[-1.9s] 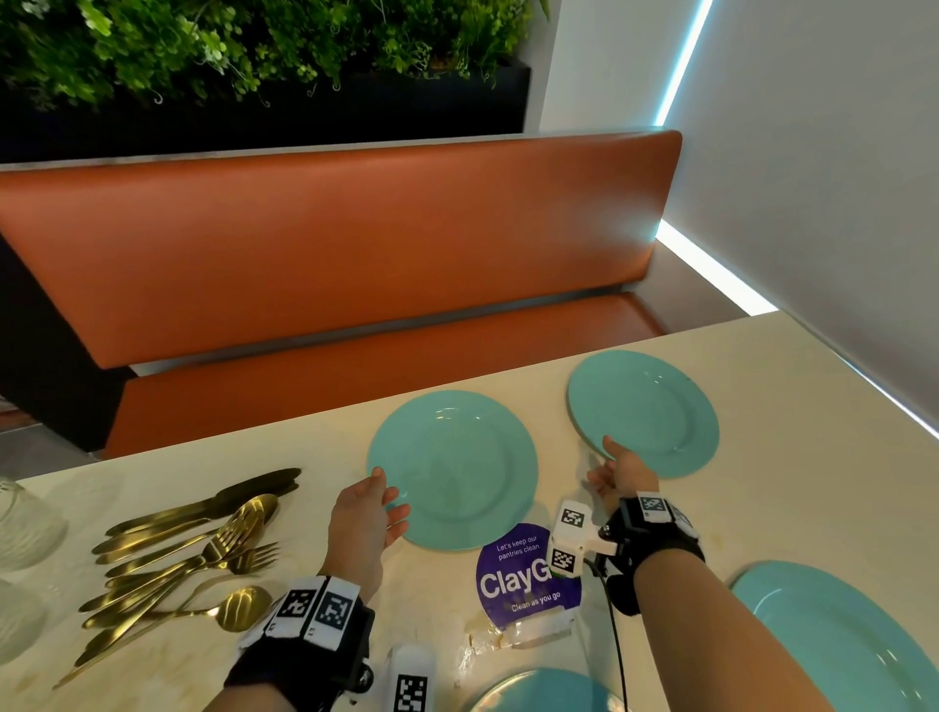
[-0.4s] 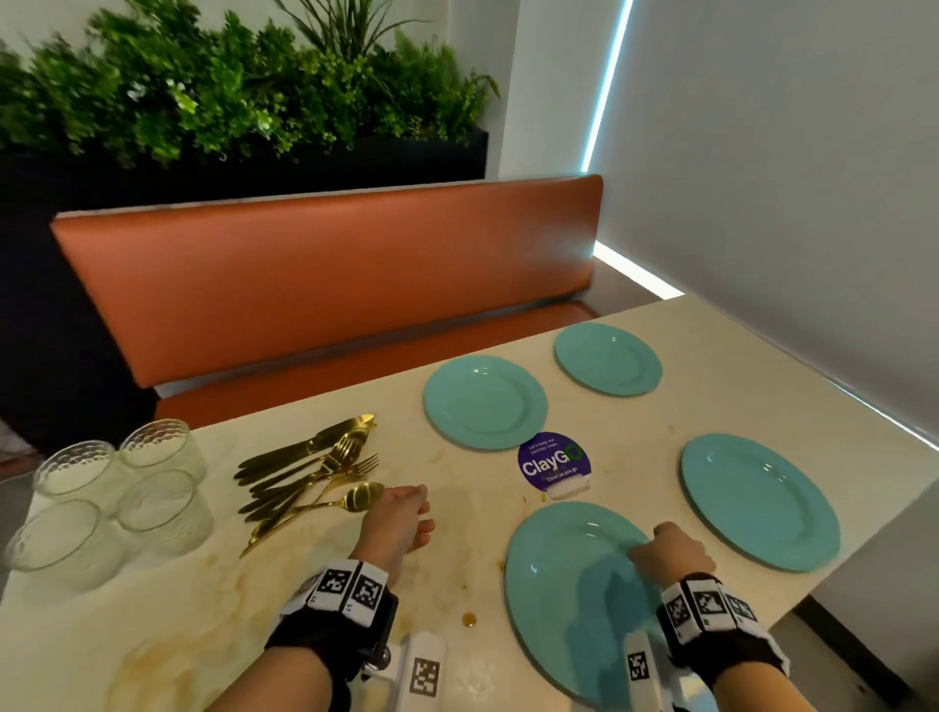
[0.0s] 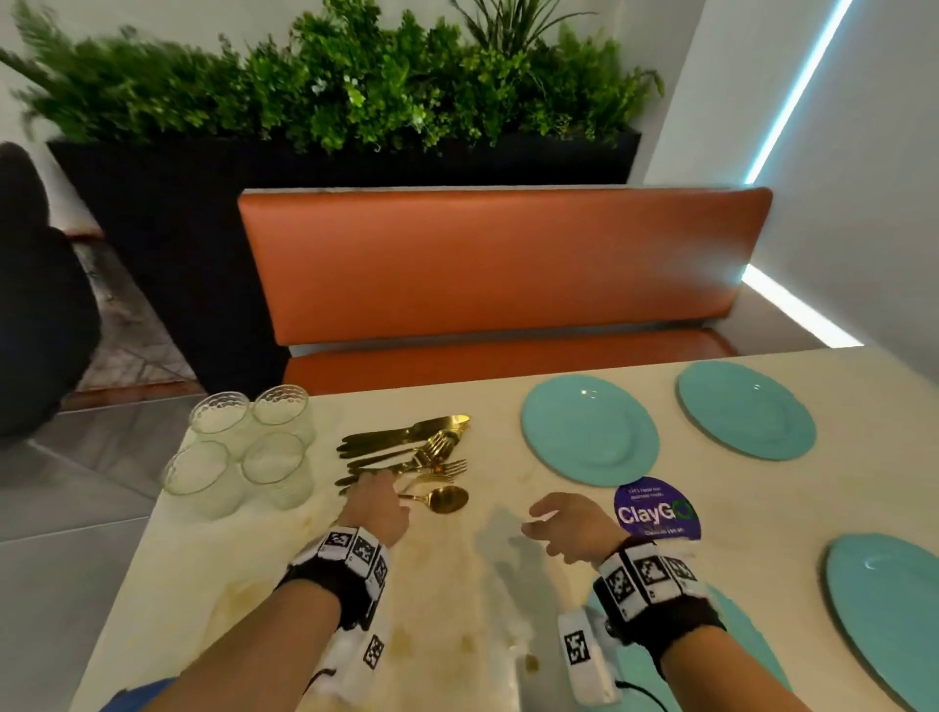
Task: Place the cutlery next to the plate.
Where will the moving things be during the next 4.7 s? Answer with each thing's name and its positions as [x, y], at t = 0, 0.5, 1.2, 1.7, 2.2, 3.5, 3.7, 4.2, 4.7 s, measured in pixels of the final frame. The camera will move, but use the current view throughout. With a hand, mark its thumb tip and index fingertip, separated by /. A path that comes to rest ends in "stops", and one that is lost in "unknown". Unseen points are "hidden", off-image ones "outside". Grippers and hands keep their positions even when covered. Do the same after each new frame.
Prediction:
bunch of gold cutlery: [415, 470] [416, 467] [425, 469] [430, 472] [511, 486] [544, 524] [537, 513] [529, 528] [522, 546]
bunch of gold knives: [403, 435] [403, 435] [403, 435] [403, 435] [403, 435] [423, 428] [464, 457] [499, 518] hidden
left hand: [406, 498]/[392, 473] [390, 487]/[400, 459] [395, 473]/[389, 460] [392, 474]/[398, 474] [472, 507]/[477, 497] [403, 445]/[401, 447] [462, 473]/[462, 471] [509, 533]/[522, 538] [534, 553]/[536, 554]
right hand: [518, 525]/[529, 520] [461, 571]/[471, 563] [414, 550]/[424, 547] [420, 530]/[423, 534] [474, 483]/[457, 495] [526, 519]/[514, 531] [519, 505]/[508, 515] [509, 519]/[497, 532] [506, 574]/[518, 557]

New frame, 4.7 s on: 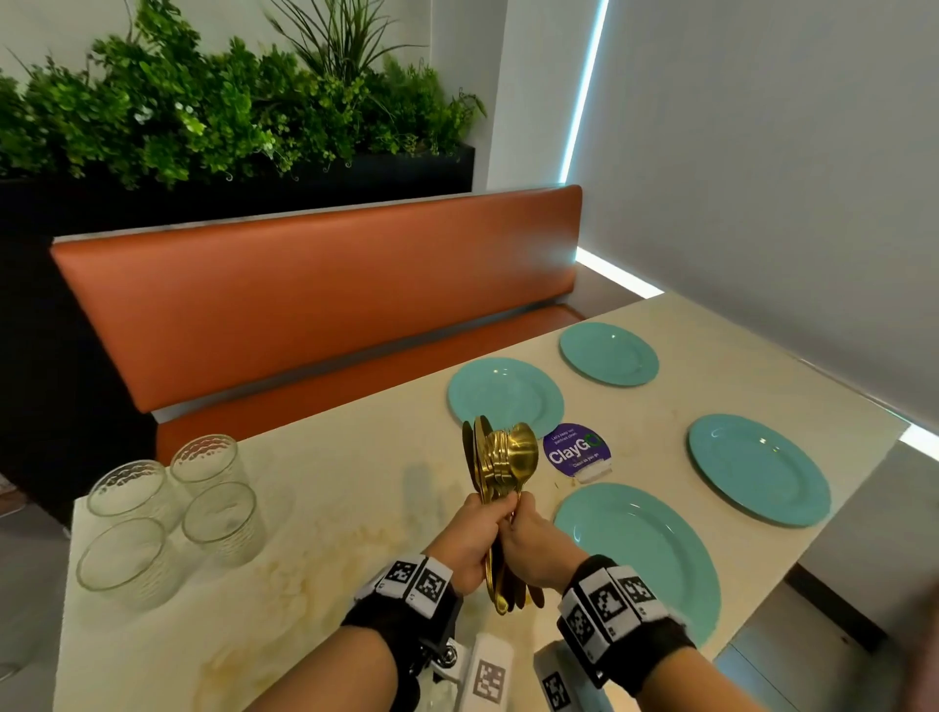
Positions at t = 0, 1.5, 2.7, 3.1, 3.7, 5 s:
bunch of gold cutlery: [499, 499] [579, 481] [581, 495] [541, 545] [447, 581] [511, 474]
gold fork: hidden hidden hidden [558, 556] [542, 587] [525, 602]
left hand: [514, 495]/[513, 499] [591, 482]/[594, 478] [599, 500]/[596, 495] [560, 557]/[563, 545] [466, 593]/[464, 583] [534, 494]/[524, 474]
right hand: [498, 520]/[500, 507] [699, 515]/[690, 514] [608, 484]/[609, 504] [570, 532]/[572, 540] [552, 595]/[562, 602] [539, 485]/[542, 499]

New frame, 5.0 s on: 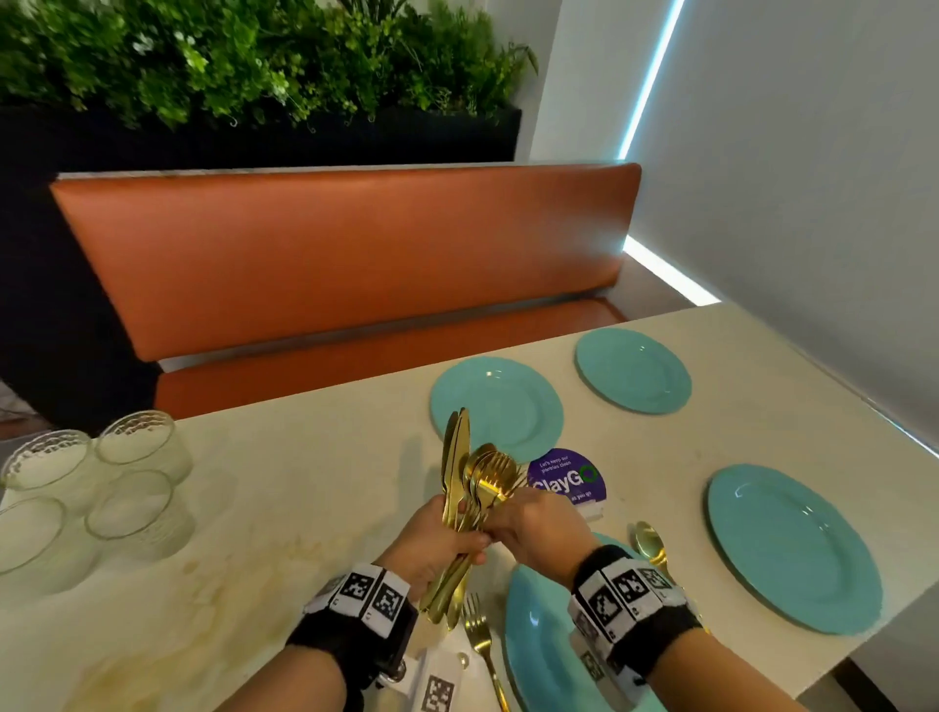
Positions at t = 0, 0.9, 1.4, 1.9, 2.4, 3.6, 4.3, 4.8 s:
bunch of gold cutlery: [467, 511] [384, 429] [328, 433] [329, 429] [378, 411] [411, 389] [355, 393] [338, 409]
gold fork: hidden [454, 452] [409, 416] [426, 442] [426, 442] [426, 442] [414, 398] [406, 395]
left hand: [488, 543]/[484, 512] [407, 439]/[395, 429] [351, 433]/[347, 432] [357, 432]/[345, 425] [409, 427]/[396, 414] [434, 399]/[425, 395] [380, 396]/[368, 394] [366, 415]/[354, 412]
right hand: [493, 536]/[493, 553] [471, 455]/[467, 457] [420, 414]/[423, 419] [377, 397]/[375, 395] [406, 412]/[400, 418] [582, 377]/[583, 382] [410, 403]/[416, 404] [406, 410]/[411, 408]

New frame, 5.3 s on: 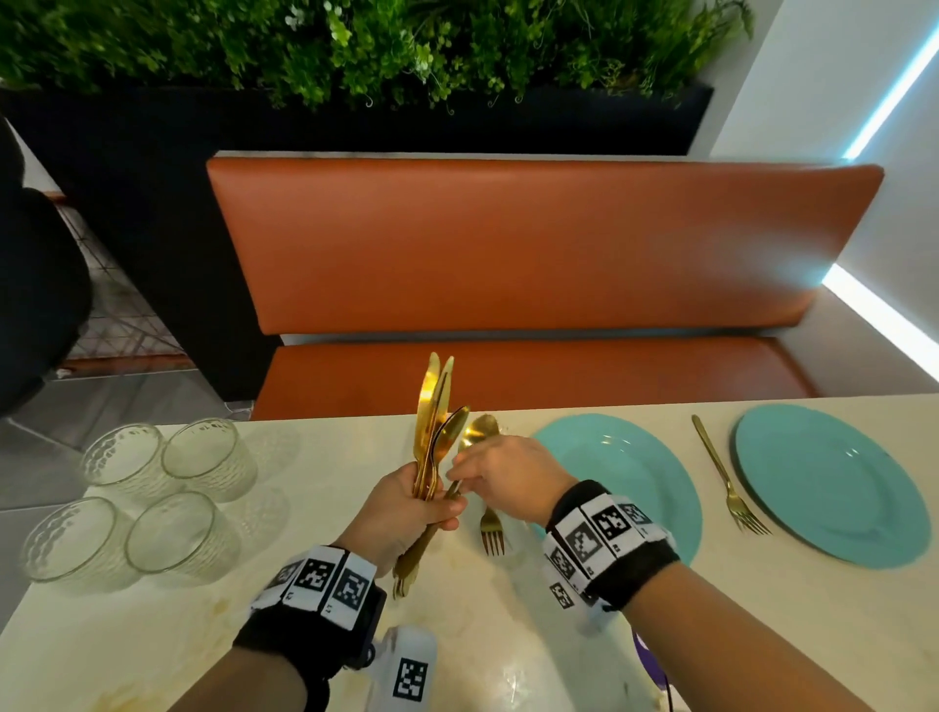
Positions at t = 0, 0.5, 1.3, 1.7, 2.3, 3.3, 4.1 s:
bunch of gold cutlery: [430, 470] [503, 488] [482, 468] [468, 465] [466, 468] [491, 477] [576, 681]
gold spoon: hidden hidden [709, 482] [675, 483] [684, 475] hidden [683, 490]
left hand: [466, 502]/[453, 485] [534, 534]/[526, 520] [513, 501]/[496, 493] [502, 492]/[483, 488] [499, 496]/[480, 491] [530, 500]/[516, 493] [624, 703]/outside
right hand: [463, 475]/[448, 477] [534, 504]/[522, 510] [698, 490]/[708, 489] [664, 491]/[671, 491] [677, 493]/[694, 501] [631, 447]/[621, 445] outside

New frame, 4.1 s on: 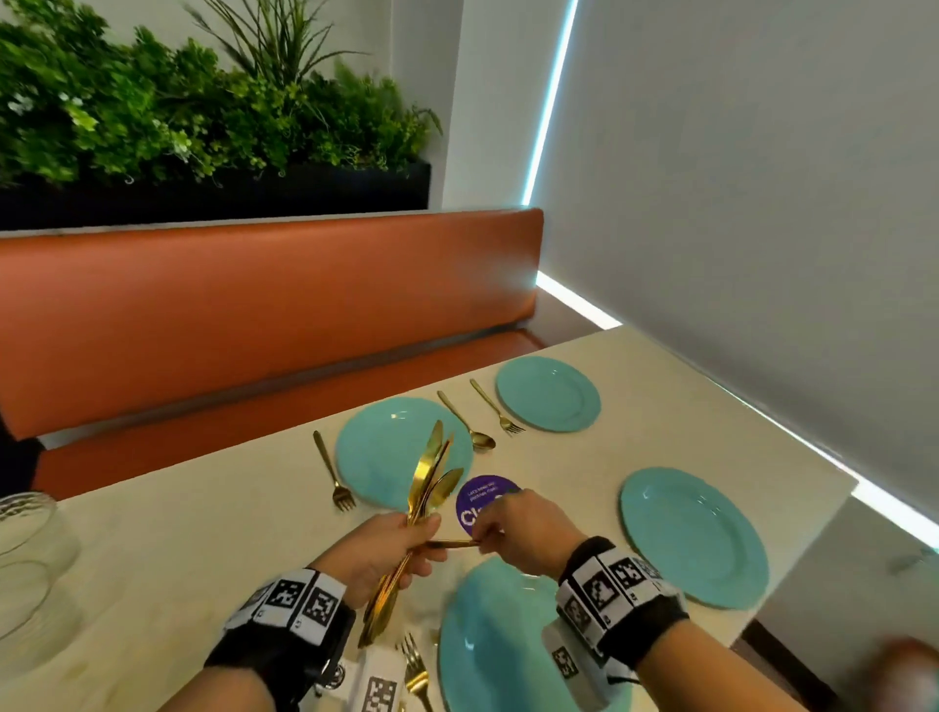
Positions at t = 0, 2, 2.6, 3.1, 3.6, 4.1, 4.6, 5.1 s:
bunch of gold cutlery: [412, 521] [465, 509] [489, 515] [500, 523] [493, 518] [448, 526] [482, 501] [519, 447]
gold fork: [467, 543] [622, 573] [622, 574] [627, 567] [619, 560] stops
left hand: [440, 515]/[440, 533] [492, 506]/[488, 517] [510, 520]/[512, 529] [512, 537]/[517, 530] [506, 528]/[516, 523] [465, 538]/[481, 532] [501, 517]/[515, 516] [533, 462]/[541, 458]
right hand: [484, 538]/[470, 536] [637, 590]/[636, 592] [649, 590]/[642, 592] [652, 582]/[648, 585] [512, 527]/[511, 530] [479, 532]/[459, 529] [512, 529]/[513, 537] [550, 453]/[544, 461]

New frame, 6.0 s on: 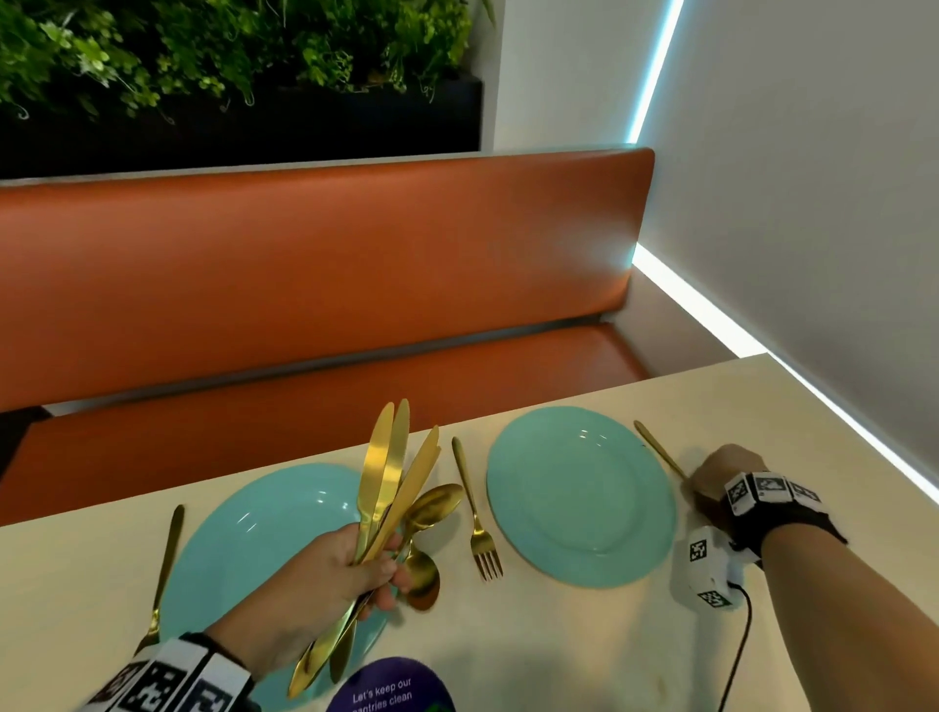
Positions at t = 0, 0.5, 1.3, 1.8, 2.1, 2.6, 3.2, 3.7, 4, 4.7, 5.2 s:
bunch of gold cutlery: [370, 540] [375, 539] [377, 646] outside outside outside [516, 711] outside outside outside outside
gold spoon: [682, 473] [664, 452] stops
left hand: [392, 553]/[404, 547] [397, 553]/[409, 548] [407, 671]/[428, 682] outside outside outside outside outside outside outside outside
right hand: [695, 477]/[707, 492] [675, 469]/[686, 474] [408, 711]/[396, 704] outside outside outside outside outside outside outside outside

